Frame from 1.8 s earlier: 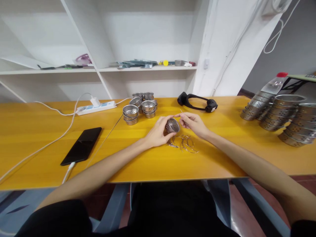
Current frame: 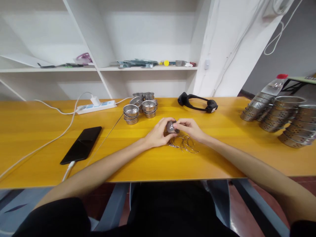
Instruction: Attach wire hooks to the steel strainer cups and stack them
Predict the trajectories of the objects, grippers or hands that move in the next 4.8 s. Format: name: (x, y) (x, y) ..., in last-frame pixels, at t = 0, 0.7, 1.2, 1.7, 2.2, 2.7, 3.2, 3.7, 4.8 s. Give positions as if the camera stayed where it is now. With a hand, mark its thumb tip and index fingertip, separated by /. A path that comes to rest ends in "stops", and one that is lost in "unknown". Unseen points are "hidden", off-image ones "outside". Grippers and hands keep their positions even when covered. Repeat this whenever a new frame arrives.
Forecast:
steel strainer cup: (172, 127) (171, 128) (170, 127) (170, 128) (171, 125) (172, 131) (168, 122) (152, 121) (144, 121)
curved wire hook: (174, 125) (173, 127) (173, 127) (173, 128) (174, 127) (175, 131) (171, 120) hidden hidden
left hand: (176, 134)/(175, 121) (176, 135)/(172, 126) (175, 134)/(171, 126) (175, 134)/(172, 126) (175, 133)/(171, 125) (177, 139)/(175, 130) (171, 128)/(169, 116) (154, 124)/(151, 121) (167, 132)/(171, 131)
right hand: (173, 125)/(176, 130) (173, 128)/(174, 131) (172, 128)/(173, 131) (172, 128)/(173, 131) (176, 130)/(174, 133) (176, 136)/(175, 138) (178, 126)/(177, 129) (183, 123)/(182, 126) (254, 99)/(257, 96)

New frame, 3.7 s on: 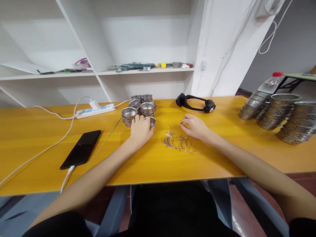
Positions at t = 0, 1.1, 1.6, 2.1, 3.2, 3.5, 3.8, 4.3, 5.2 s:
steel strainer cup: (150, 123) (142, 123) stops
steel strainer cup: hidden hidden hidden hidden (167, 124) (169, 119) (170, 115) (169, 115) (166, 112)
steel strainer cup: hidden hidden hidden hidden (168, 121) (180, 110) (185, 117) (180, 120) (177, 114)
steel strainer cup: hidden hidden hidden hidden (169, 118) (183, 107) (186, 114) (181, 115) (184, 118)
left hand: (153, 125)/(150, 123) (166, 133)/(169, 132) (167, 133)/(169, 131) (167, 134)/(169, 131) (175, 130)/(169, 114) (174, 124)/(168, 108) (173, 118)/(171, 108) (185, 127)/(182, 109) (169, 117)/(165, 108)
right hand: (181, 124)/(181, 127) (251, 97)/(254, 94) unknown

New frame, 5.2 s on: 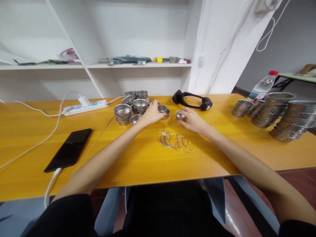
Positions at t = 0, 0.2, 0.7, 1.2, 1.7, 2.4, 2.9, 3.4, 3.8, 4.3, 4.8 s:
steel strainer cup: (162, 109) (168, 111) (163, 115) (162, 116) (162, 116) (162, 116) (162, 116) (163, 119) (169, 130) (170, 134) (171, 135)
pile of wire hooks: (174, 141) (174, 141) (174, 141) (174, 141) (174, 141) (185, 140) (186, 139) (186, 139) (186, 139) hidden hidden
curved wire hook: hidden hidden hidden hidden (168, 134) (194, 113) (193, 115) (186, 119) (177, 126) (176, 130) (176, 131)
left hand: (165, 114)/(161, 105) (171, 115)/(167, 106) (164, 119)/(163, 109) (155, 125)/(157, 114) (161, 127)/(163, 121) (193, 143)/(194, 137) (169, 118)/(165, 110) (167, 125)/(160, 109) (176, 141)/(173, 121) (176, 140)/(178, 125) (178, 143)/(180, 123)
right hand: (179, 120)/(176, 116) (179, 120)/(176, 110) (178, 120)/(175, 116) (164, 128)/(165, 128) (172, 134)/(176, 132) (195, 116)/(194, 113) (193, 113)/(194, 114) (186, 117)/(184, 120) (181, 125)/(181, 132) (176, 129)/(181, 138) (176, 130)/(182, 139)

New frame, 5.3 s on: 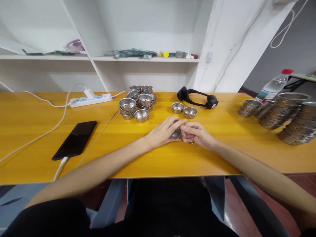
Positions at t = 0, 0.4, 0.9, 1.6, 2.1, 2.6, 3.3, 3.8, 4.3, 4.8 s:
steel strainer cup: (176, 133) (175, 134) (173, 136) (172, 138) (173, 138) (172, 136) (172, 138) (174, 139) (169, 134) (163, 121)
curved wire hook: (181, 129) (179, 132) (177, 134) (177, 137) (177, 138) (178, 135) (177, 140) (174, 136) (173, 132) hidden
left hand: (183, 142)/(187, 120) (183, 152)/(185, 120) (183, 147)/(179, 132) (179, 145)/(176, 136) (180, 145)/(176, 136) (182, 144)/(176, 132) (183, 152)/(182, 136) (184, 154)/(184, 134) (178, 144)/(170, 131) (168, 126)/(164, 118)
right hand: (182, 127)/(189, 135) (178, 133)/(185, 141) (177, 135)/(186, 143) (175, 140)/(186, 145) (174, 141)/(185, 145) (178, 136)/(184, 144) (176, 148)/(176, 151) (176, 140)/(179, 145) (179, 132)/(186, 140) (181, 130)/(188, 139)

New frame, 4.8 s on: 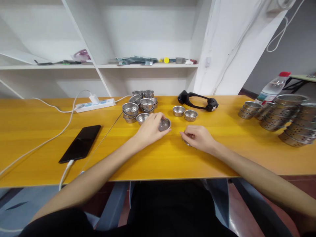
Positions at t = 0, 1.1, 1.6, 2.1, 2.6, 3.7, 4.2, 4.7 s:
steel strainer cup: (164, 124) (142, 115) stops
curved wire hook: hidden hidden hidden hidden (186, 135) (194, 134) (189, 133) (184, 134)
left hand: (169, 129)/(164, 121) (150, 117)/(147, 115) (154, 119)/(149, 110) (178, 133)/(180, 131) (181, 138)/(180, 137) (181, 137)/(180, 138) (180, 133)/(183, 124) (180, 135)/(181, 134)
right hand: (181, 132)/(189, 141) (182, 131)/(185, 137) (182, 137)/(181, 136) (185, 134)/(183, 137) (186, 136)/(196, 138) (197, 138)/(197, 138) (190, 140)/(191, 137) (186, 138)/(184, 134)

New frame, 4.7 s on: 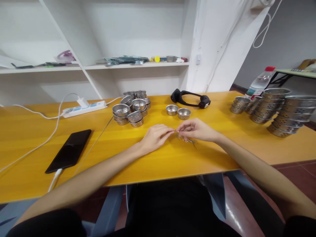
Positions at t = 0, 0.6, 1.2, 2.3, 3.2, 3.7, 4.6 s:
steel strainer cup: (172, 110) (172, 110) (172, 110) (172, 110) (169, 117) (173, 128) (174, 133)
curved wire hook: (177, 132) (177, 133) (175, 133) (174, 127) (179, 127) (181, 121) (179, 125)
left hand: (173, 133)/(175, 133) (172, 132)/(173, 132) (172, 133)/(174, 133) (170, 128)/(171, 125) (173, 123)/(167, 108) (180, 136)/(178, 118) (185, 144)/(179, 125)
right hand: (179, 136)/(177, 133) (178, 134)/(179, 133) (177, 134)/(178, 134) (177, 129)/(179, 132) (180, 125)/(186, 131) (183, 119)/(189, 128) (180, 121)/(187, 129)

